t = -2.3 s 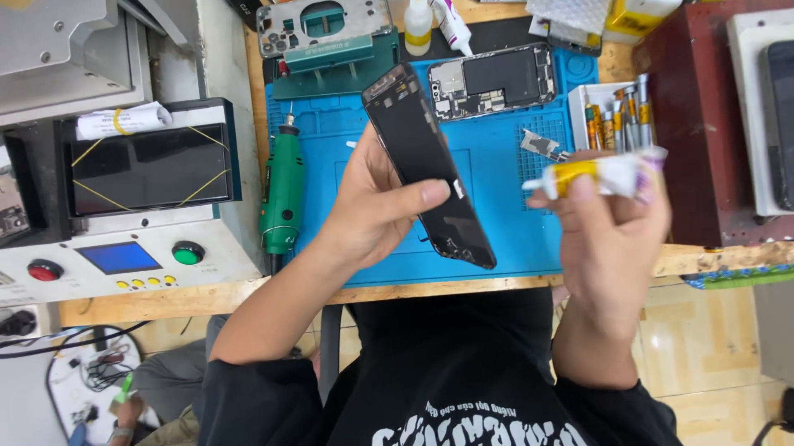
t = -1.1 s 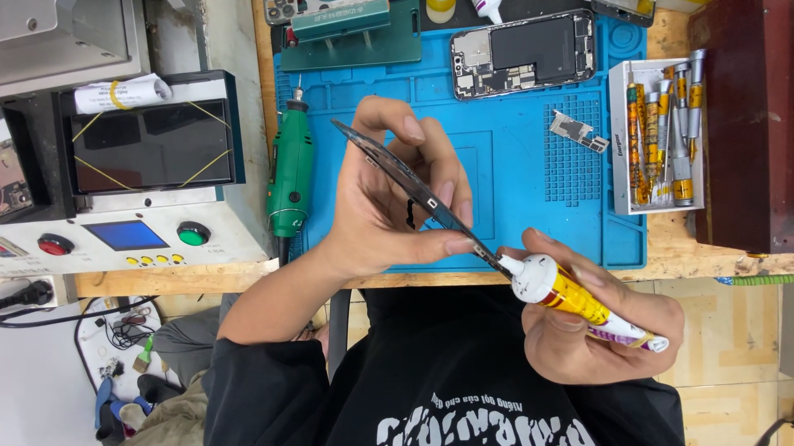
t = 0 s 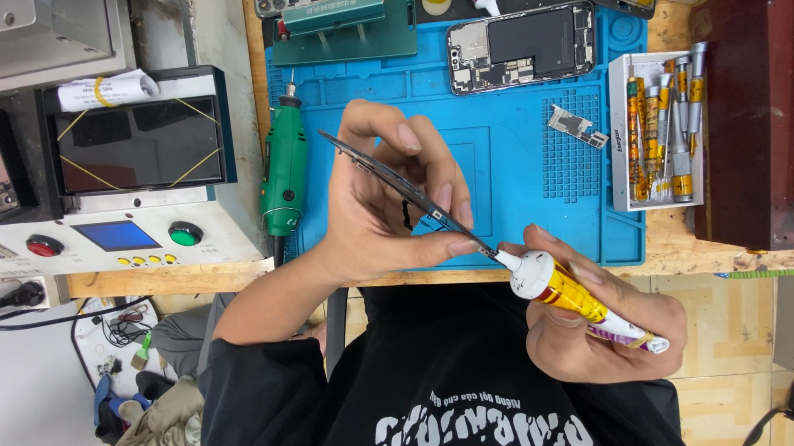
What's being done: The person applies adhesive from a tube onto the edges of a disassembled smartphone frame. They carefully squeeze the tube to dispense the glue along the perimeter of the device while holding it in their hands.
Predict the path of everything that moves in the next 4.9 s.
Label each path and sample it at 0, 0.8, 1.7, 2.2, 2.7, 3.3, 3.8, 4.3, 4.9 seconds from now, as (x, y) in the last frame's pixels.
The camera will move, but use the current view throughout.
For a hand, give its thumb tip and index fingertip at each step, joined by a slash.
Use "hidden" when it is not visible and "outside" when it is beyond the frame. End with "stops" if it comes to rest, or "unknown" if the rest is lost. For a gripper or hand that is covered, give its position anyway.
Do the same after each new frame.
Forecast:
left hand: (470, 246)/(409, 150) (470, 249)/(408, 154) (468, 250)/(408, 157) (460, 245)/(396, 148) (460, 245)/(399, 151) (463, 248)/(403, 155) (461, 246)/(401, 153) (463, 248)/(402, 154) (455, 239)/(391, 141)
right hand: (561, 290)/(580, 272) (567, 301)/(582, 272) (562, 302)/(580, 270) (564, 303)/(581, 270) (559, 302)/(581, 268) (565, 304)/(580, 270) (565, 304)/(583, 272) (563, 306)/(581, 274) (557, 295)/(577, 276)

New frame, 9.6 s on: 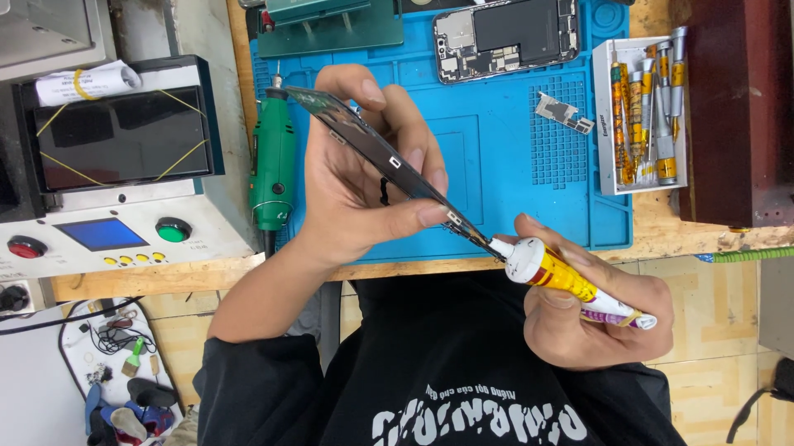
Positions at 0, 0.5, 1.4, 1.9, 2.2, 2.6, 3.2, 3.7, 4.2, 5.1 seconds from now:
black smartphone screen assembly: (388, 161) (394, 165) (405, 121) (398, 130) (407, 147) (422, 160) (416, 145) (414, 132) (413, 96) (418, 98)
yellow and white glue tube: (572, 284) (570, 280) (499, 188) (478, 207) stops
left hand: (443, 209)/(375, 109) (449, 212)/(382, 112) (434, 147)/(404, 84) (410, 128)/(407, 44) (420, 151)/(426, 60) (431, 163)/(447, 61) (426, 145)/(433, 62) (423, 140)/(426, 50) (440, 145)/(384, 27) (460, 182)/(421, 55)
right hand: (557, 276)/(564, 259) (557, 280)/(573, 252) (472, 195)/(479, 130) (477, 182)/(485, 139) (517, 195)/(505, 161) (507, 155)/(459, 161) (474, 195)/(448, 201) (486, 261)/(449, 281) (493, 254)/(527, 163) (480, 226)/(578, 182)

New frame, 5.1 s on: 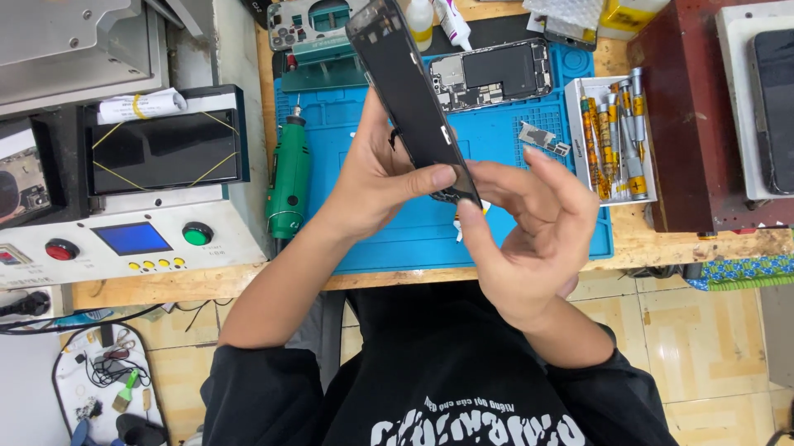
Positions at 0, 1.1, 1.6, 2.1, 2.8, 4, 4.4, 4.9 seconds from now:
black smartphone screen assembly: (413, 103) (413, 121) (404, 125) (390, 125) stops
yellow and white glue tube: (473, 212) (565, 178) (559, 241) (546, 253) stops
left hand: (448, 172)/(416, 77) (448, 208)/(428, 83) (451, 210)/(418, 94) (452, 213)/(403, 99) stops
right hand: (463, 203)/(534, 157) (551, 192)/(556, 168) (551, 258)/(585, 199) (530, 262)/(573, 215) (523, 254)/(565, 221) (527, 256)/(565, 226) (522, 253)/(559, 221) (526, 253)/(557, 226)

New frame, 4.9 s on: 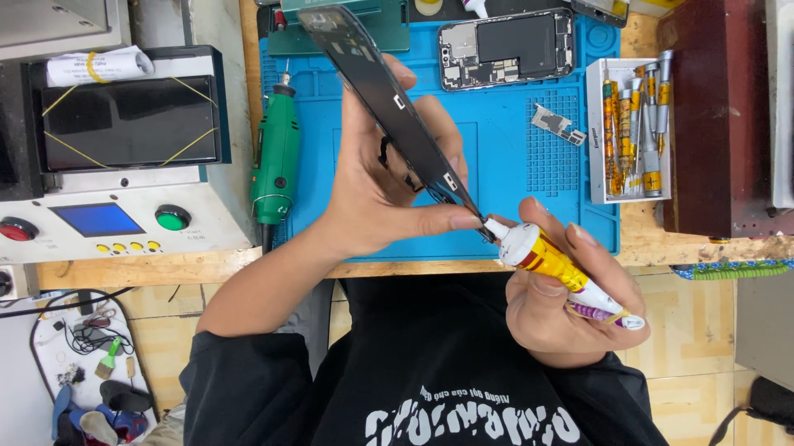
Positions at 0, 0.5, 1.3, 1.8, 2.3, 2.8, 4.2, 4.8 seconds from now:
black smartphone screen assembly: (399, 120) (399, 117) (393, 107) (396, 110) (392, 109) (393, 109) (391, 107) (389, 104)

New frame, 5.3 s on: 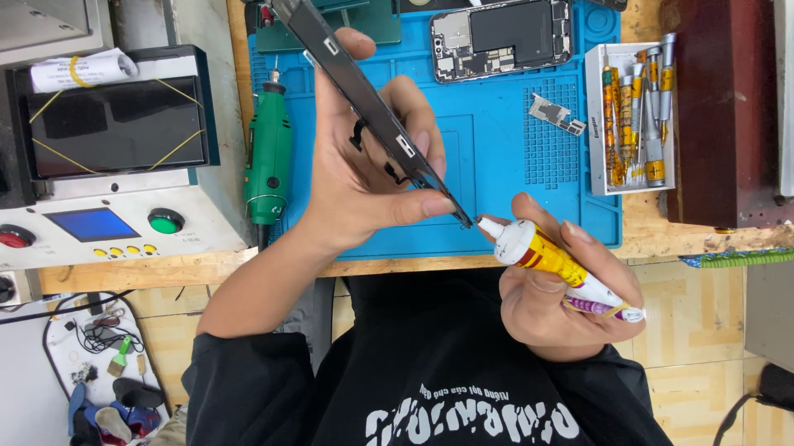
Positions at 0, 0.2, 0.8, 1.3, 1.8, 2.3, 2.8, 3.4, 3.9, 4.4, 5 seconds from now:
left hand: (448, 200)/(376, 54) (448, 201)/(377, 53) (452, 214)/(378, 55) (451, 211)/(372, 46) (452, 210)/(369, 49) (452, 209)/(370, 46) (452, 210)/(373, 48) (455, 210)/(371, 47) stops

